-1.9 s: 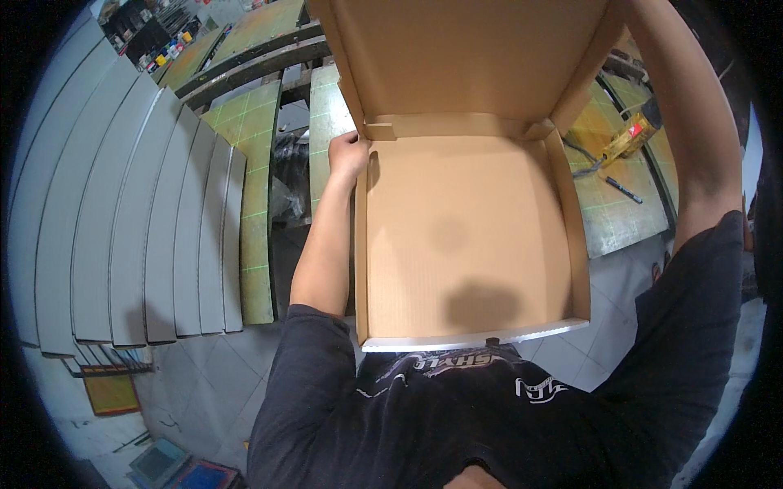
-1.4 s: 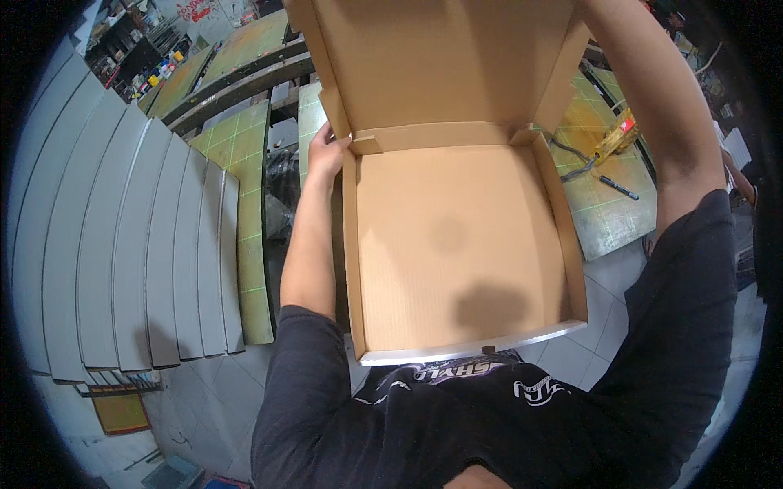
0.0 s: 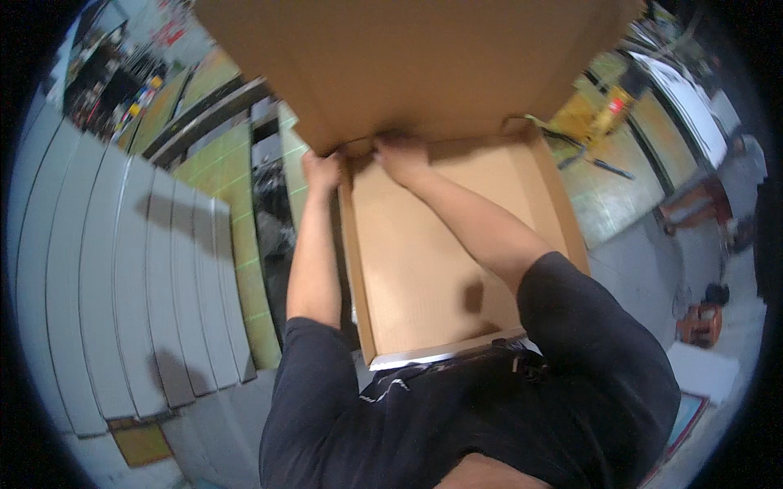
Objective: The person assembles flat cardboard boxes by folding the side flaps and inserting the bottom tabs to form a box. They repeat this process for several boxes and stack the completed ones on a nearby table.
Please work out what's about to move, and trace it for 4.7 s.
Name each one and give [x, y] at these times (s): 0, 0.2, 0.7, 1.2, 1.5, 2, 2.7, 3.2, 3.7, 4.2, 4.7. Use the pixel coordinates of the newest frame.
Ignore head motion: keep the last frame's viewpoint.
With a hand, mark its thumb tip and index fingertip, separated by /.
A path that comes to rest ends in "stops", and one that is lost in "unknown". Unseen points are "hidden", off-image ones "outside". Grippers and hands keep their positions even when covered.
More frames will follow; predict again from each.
white and brown pizza box: [440, 189] [436, 177] [437, 163] [418, 161] [433, 164] [442, 160] [447, 169] [443, 169] [452, 169] [465, 225] [468, 223]
left hand: [340, 148]/[335, 140] [333, 153]/[327, 140] [331, 152]/[331, 142] [322, 157]/[323, 146] [335, 150]/[332, 139] [347, 140]/[347, 121] [324, 113]/[337, 119] [305, 94]/[330, 109] [318, 97]/[329, 103] [348, 162]/[336, 163] [339, 140]/[341, 136]
right hand: [377, 155]/[381, 143] [374, 152]/[387, 144] [522, 125]/[539, 122] [516, 102]/[535, 99] [520, 109]/[519, 100] [521, 113]/[530, 94] [564, 78]/[531, 96] [558, 63]/[526, 71] [557, 88]/[527, 91] [546, 147]/[542, 130] [548, 151]/[544, 134]

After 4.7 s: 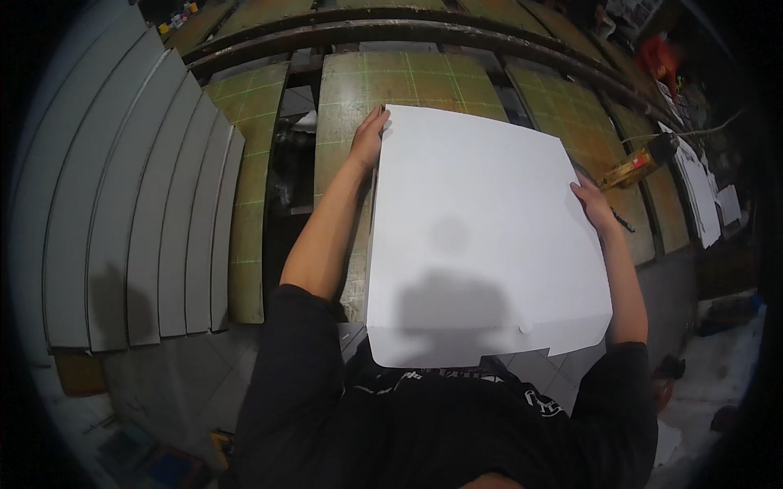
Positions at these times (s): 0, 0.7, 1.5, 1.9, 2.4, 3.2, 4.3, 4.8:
white and brown pizza box: [480, 226] [481, 230] [482, 239] [495, 242] [480, 236] [493, 260] [512, 261] [513, 247]
left hand: [382, 109]/[380, 107] [394, 116]/[389, 109] [381, 236]/[371, 207] [343, 206]/[363, 204] [320, 205]/[321, 204] [399, 335]/[410, 282] [399, 304]/[393, 247] [407, 295]/[385, 230]
right hand: [570, 183]/[568, 168] [568, 181]/[565, 168] [583, 246]/[577, 229] [582, 233]/[576, 226] [572, 231]/[568, 223] [549, 286]/[567, 241] [548, 330]/[562, 291] [559, 313]/[579, 287]

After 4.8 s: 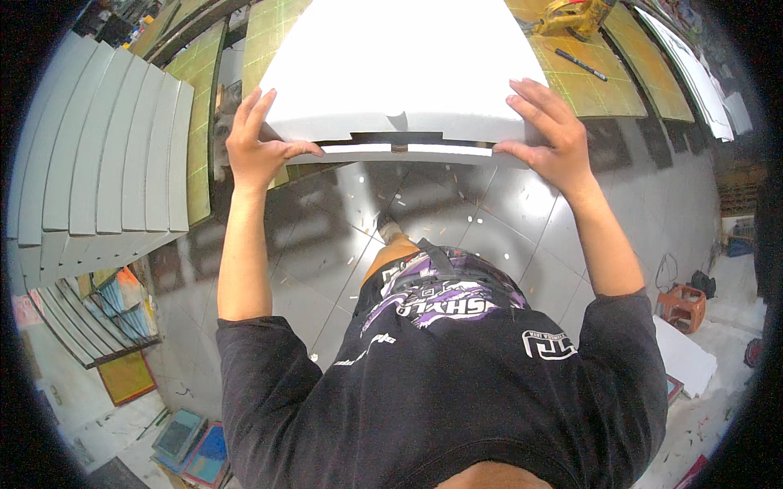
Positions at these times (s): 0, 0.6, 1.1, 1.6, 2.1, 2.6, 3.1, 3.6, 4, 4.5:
white and brown pizza box: [401, 67] [396, 65] [402, 73] [402, 56] outside hidden hidden hidden hidden hidden
left hand: [321, 150]/[275, 90] [309, 140]/[281, 103] [330, 172]/[291, 114] [322, 161]/[288, 117] [169, 151]/[100, 129] unknown
right hand: [505, 145]/[509, 99] [491, 147]/[494, 115] [492, 175]/[481, 125] [505, 156]/[494, 111] [600, 209]/[658, 184] unknown

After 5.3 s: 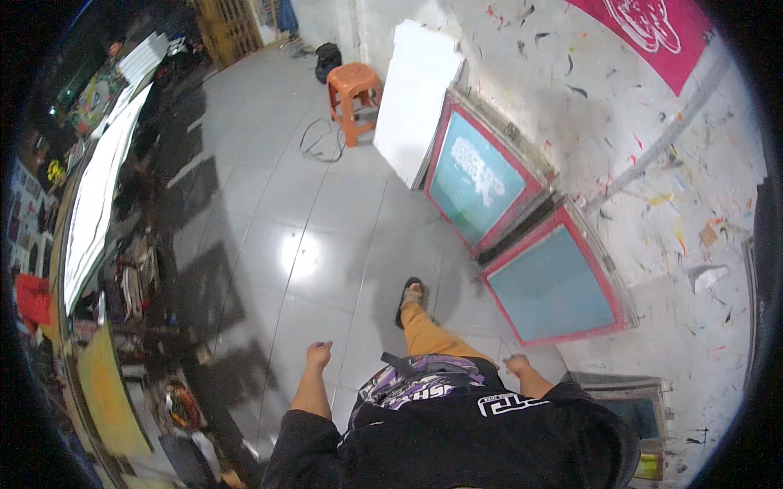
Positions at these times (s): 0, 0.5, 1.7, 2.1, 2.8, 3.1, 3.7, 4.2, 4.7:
flat cardboard box blank: [416, 100] [416, 100] [374, 84] [381, 159] [489, 449] outside outside outside outside
left hand: [328, 342]/[323, 347] [321, 195]/[321, 200] [339, 109]/[342, 112] [350, 120]/[356, 118] [440, 412]/[435, 406] [322, 465]/[369, 483] outside outside outside
right hand: [498, 363]/[505, 362] [457, 169]/[464, 162] [393, 78]/[394, 74] [406, 158]/[413, 151] [376, 354]/[380, 398] [356, 449]/[358, 455] unknown

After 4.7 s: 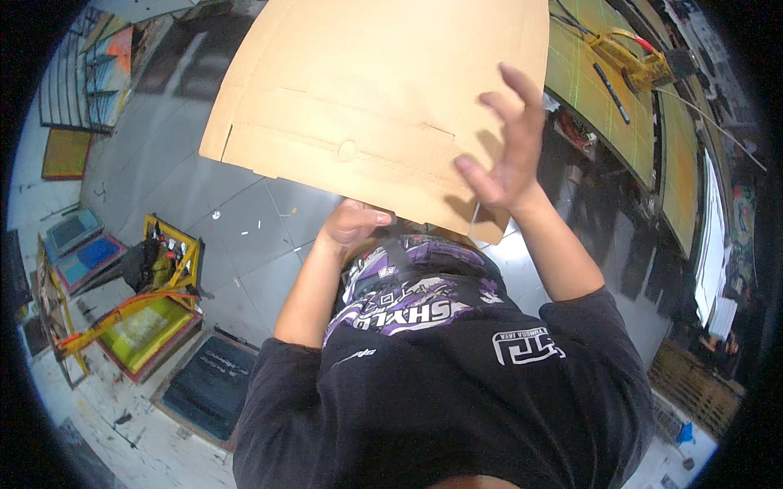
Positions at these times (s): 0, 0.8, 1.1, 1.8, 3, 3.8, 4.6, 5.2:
flat cardboard box blank: [391, 86] [395, 82] [385, 77] [365, 89] hidden hidden [451, 116] [452, 116]
left hand: [379, 216]/[395, 179] [394, 153]/[394, 142] [381, 134]/[383, 126] [290, 138]/[314, 122] unknown
right hand: [434, 166]/[449, 104] [446, 164]/[466, 113] [433, 170]/[446, 123] [322, 184]/[333, 110] [398, 185]/[431, 126] [374, 190]/[406, 130] [373, 165]/[415, 140] [371, 169]/[407, 137]

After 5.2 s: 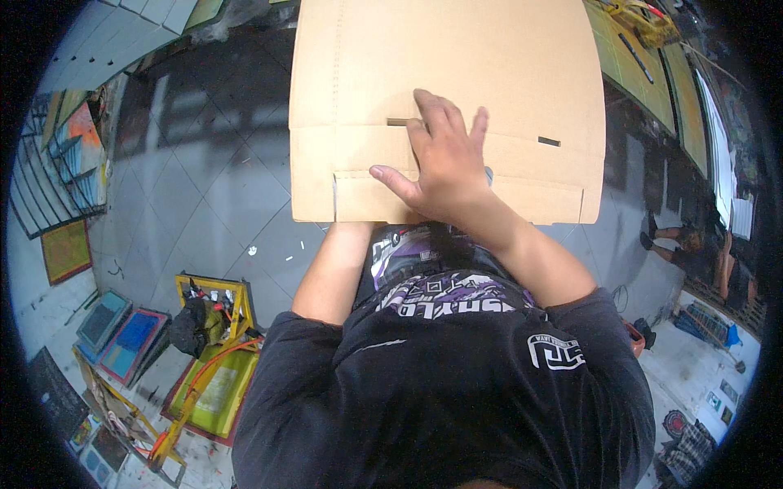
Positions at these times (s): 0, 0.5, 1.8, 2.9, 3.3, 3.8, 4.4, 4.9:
flat cardboard box blank: [447, 86] hidden [426, 73] [429, 80] [428, 93] [442, 99] [479, 54] [471, 39]
right hand: [387, 167]/[410, 122] [532, 143]/[557, 112] [570, 152]/[590, 127] [568, 159]/[591, 131] [522, 233]/[524, 190] [540, 219]/[532, 189] [586, 199]/[569, 183] [563, 153]/[545, 142]

